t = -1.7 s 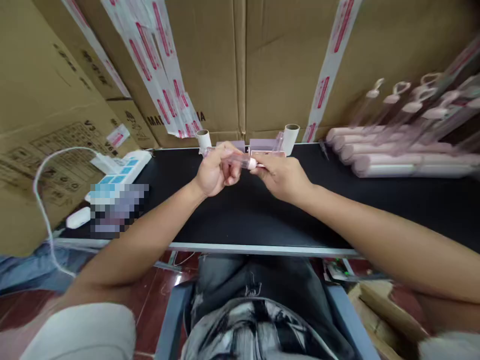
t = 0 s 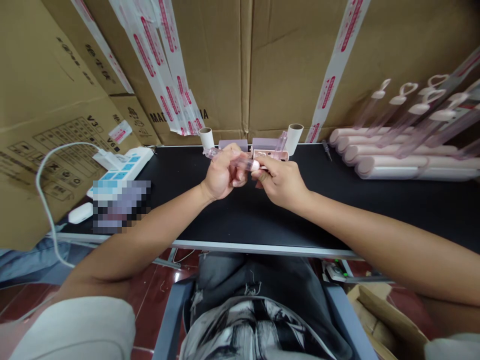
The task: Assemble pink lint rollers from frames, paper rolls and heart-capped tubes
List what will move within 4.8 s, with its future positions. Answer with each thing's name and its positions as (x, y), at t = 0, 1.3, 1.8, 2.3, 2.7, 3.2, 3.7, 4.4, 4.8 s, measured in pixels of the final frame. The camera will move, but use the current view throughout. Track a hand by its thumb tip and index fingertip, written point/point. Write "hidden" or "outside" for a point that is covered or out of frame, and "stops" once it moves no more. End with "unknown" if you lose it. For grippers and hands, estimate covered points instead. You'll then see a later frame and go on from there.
translucent purple handle tube with pink cap: (239, 161) (251, 189) (250, 191) (255, 190) stops
white paper roll: (207, 139) (207, 139) (207, 139) (207, 139) (209, 140) (208, 139) (245, 158) stops
round pink end cap: hidden (226, 166) (227, 165) (258, 154) (257, 154) (257, 157) (263, 147) (258, 144) (260, 142)
left hand: (243, 146)/(240, 161) (222, 164)/(225, 161) (225, 175)/(227, 172) (255, 163)/(252, 166) (213, 141)/(215, 129) (212, 147)/(204, 130) (249, 173)/(255, 147) (250, 169)/(252, 143) (249, 168)/(252, 142)
right hand: (252, 170)/(248, 173) (261, 193)/(257, 188) (255, 199)/(249, 188) (252, 160)/(249, 169) (253, 161)/(253, 154) (252, 164)/(254, 157) (259, 158)/(266, 151) (254, 168)/(250, 139) (260, 167)/(284, 109)

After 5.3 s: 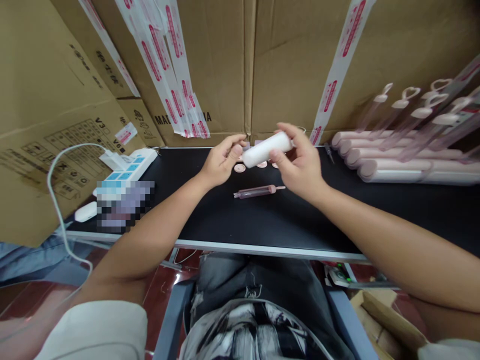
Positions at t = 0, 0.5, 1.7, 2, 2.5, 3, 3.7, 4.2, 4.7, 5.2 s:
white paper roll: (267, 150) (279, 141) (265, 152) (265, 153) (259, 155) (259, 153) (264, 150) (271, 147) (266, 152) (251, 170)
pink lint roller frame: (239, 158) (239, 158) (239, 158) (239, 158) (239, 158) (239, 158) (239, 158) (239, 157) (220, 165) (237, 178)
round pink end cap: hidden hidden hidden hidden hidden hidden (277, 153) (285, 147) (283, 157) (257, 184)
round pink end cap: (239, 168) hidden (241, 162) (243, 164) (240, 160) (243, 159) hidden hidden hidden hidden
left hand: (244, 151)/(248, 140) (240, 174)/(236, 177) (243, 155)/(244, 152) (249, 158)/(249, 157) (239, 150)/(246, 146) (241, 145)/(250, 146) (242, 140)/(247, 136) (224, 156)/(224, 156) (228, 146)/(227, 146) (238, 156)/(249, 153)
right hand: (271, 153)/(274, 125) (283, 144)/(290, 114) (272, 156)/(274, 128) (269, 156)/(272, 128) (262, 164)/(257, 137) (260, 165)/(256, 141) (271, 156)/(265, 135) (278, 152)/(274, 135) (278, 164)/(267, 141) (253, 196)/(250, 158)

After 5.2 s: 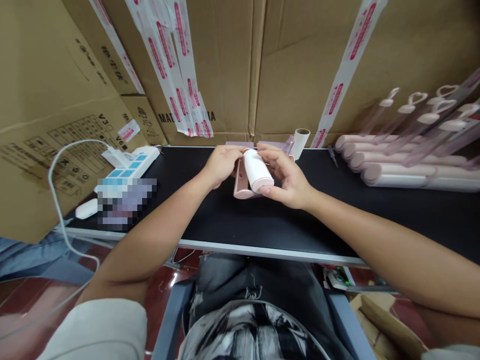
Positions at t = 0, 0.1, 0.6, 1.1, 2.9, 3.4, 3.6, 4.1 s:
white paper roll: (257, 170) (257, 170) (270, 168) (280, 151) (288, 176) (280, 172) (280, 171) (280, 151)
pink lint roller frame: (242, 178) (243, 178) (250, 178) (257, 157) (277, 152) (266, 166) (267, 166) (262, 154)
round pink end cap: (263, 185) (262, 184) (273, 186) (271, 161) hidden hidden hidden hidden
left hand: (242, 156)/(254, 153) (244, 154)/(255, 152) (261, 150)/(259, 142) (276, 181)/(259, 157) (269, 199)/(256, 198) (279, 198)/(253, 188) (281, 196)/(255, 189) (276, 179)/(262, 146)
right hand: (257, 196)/(255, 158) (257, 197)/(255, 156) (265, 200)/(258, 157) (266, 178)/(275, 139) (270, 212)/(268, 153) (266, 206)/(267, 155) (267, 204)/(268, 154) (269, 173)/(273, 136)

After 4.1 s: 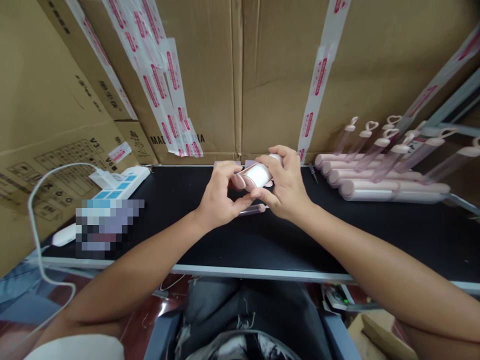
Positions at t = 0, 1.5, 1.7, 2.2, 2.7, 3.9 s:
white paper roll: (259, 174) (271, 165) (273, 164) (273, 165) (271, 166) (297, 139)
pink lint roller frame: (245, 176) (256, 163) (258, 162) (257, 163) (256, 165) (315, 137)
left hand: (258, 199)/(243, 170) (220, 160)/(201, 175) (228, 163)/(206, 183) (201, 144)/(213, 177) (223, 168)/(211, 180) (241, 201)/(256, 164)
right hand: (251, 194)/(254, 160) (255, 177)/(264, 165) (255, 177)/(264, 164) (256, 180)/(262, 165) (255, 182)/(260, 166) (334, 139)/(296, 144)

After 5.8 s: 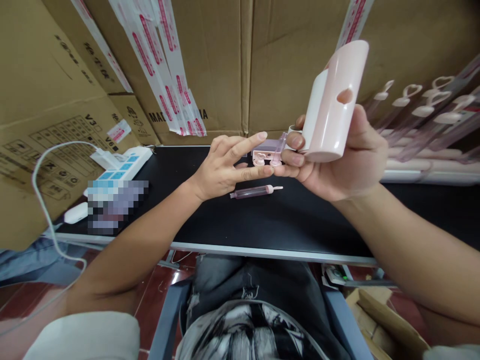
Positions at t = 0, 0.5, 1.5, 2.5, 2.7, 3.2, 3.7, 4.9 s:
white paper roll: (315, 108) (313, 111) (321, 102) (319, 106) (312, 110) (318, 108) (325, 102) (334, 111)
pink lint roller frame: (339, 102) (336, 105) (341, 102) (340, 104) (332, 108) (337, 104) (347, 101) (316, 108)
left hand: (247, 171)/(273, 172) (251, 179)/(273, 173) (250, 174)/(270, 164) (244, 168)/(263, 158) (243, 166)/(266, 160) (247, 168)/(268, 158) (254, 175)/(274, 154) (244, 174)/(273, 176)
right hand: (375, 92)/(314, 114) (366, 101)/(309, 122) (366, 106)/(317, 115) (370, 104)/(323, 111) (357, 103)/(315, 118) (362, 105)/(318, 118) (381, 107)/(330, 109) (346, 98)/(305, 111)

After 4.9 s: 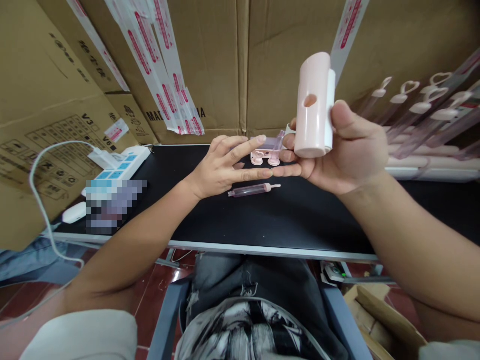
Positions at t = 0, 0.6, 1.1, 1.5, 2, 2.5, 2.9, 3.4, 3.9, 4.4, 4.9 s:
white paper roll: (331, 108) (322, 99) (349, 88) (332, 99) (322, 99) (313, 109) (296, 140) (285, 152) (294, 132) (296, 133) (286, 138)
pink lint roller frame: (313, 105) (345, 95) (380, 87) (362, 92) (344, 99) (336, 105) (323, 133) (312, 148) (315, 127) (320, 128) (306, 135)
left hand: (242, 172)/(271, 174) (245, 168)/(271, 166) (244, 167)/(261, 150) (242, 168)/(263, 151) (236, 162)/(263, 150) (247, 172)/(270, 162) (252, 177)/(274, 164) (245, 162)/(255, 143) (260, 175)/(274, 142) (250, 168)/(270, 140) (241, 164)/(250, 135)
right hand: (342, 95)/(302, 108) (380, 93)/(314, 108) (416, 105)/(335, 118) (388, 103)/(328, 111) (370, 103)/(323, 114) (361, 102)/(304, 126) (343, 120)/(279, 143) (332, 138)/(260, 149) (339, 118)/(279, 127) (347, 117)/(279, 129) (329, 126)/(271, 136)

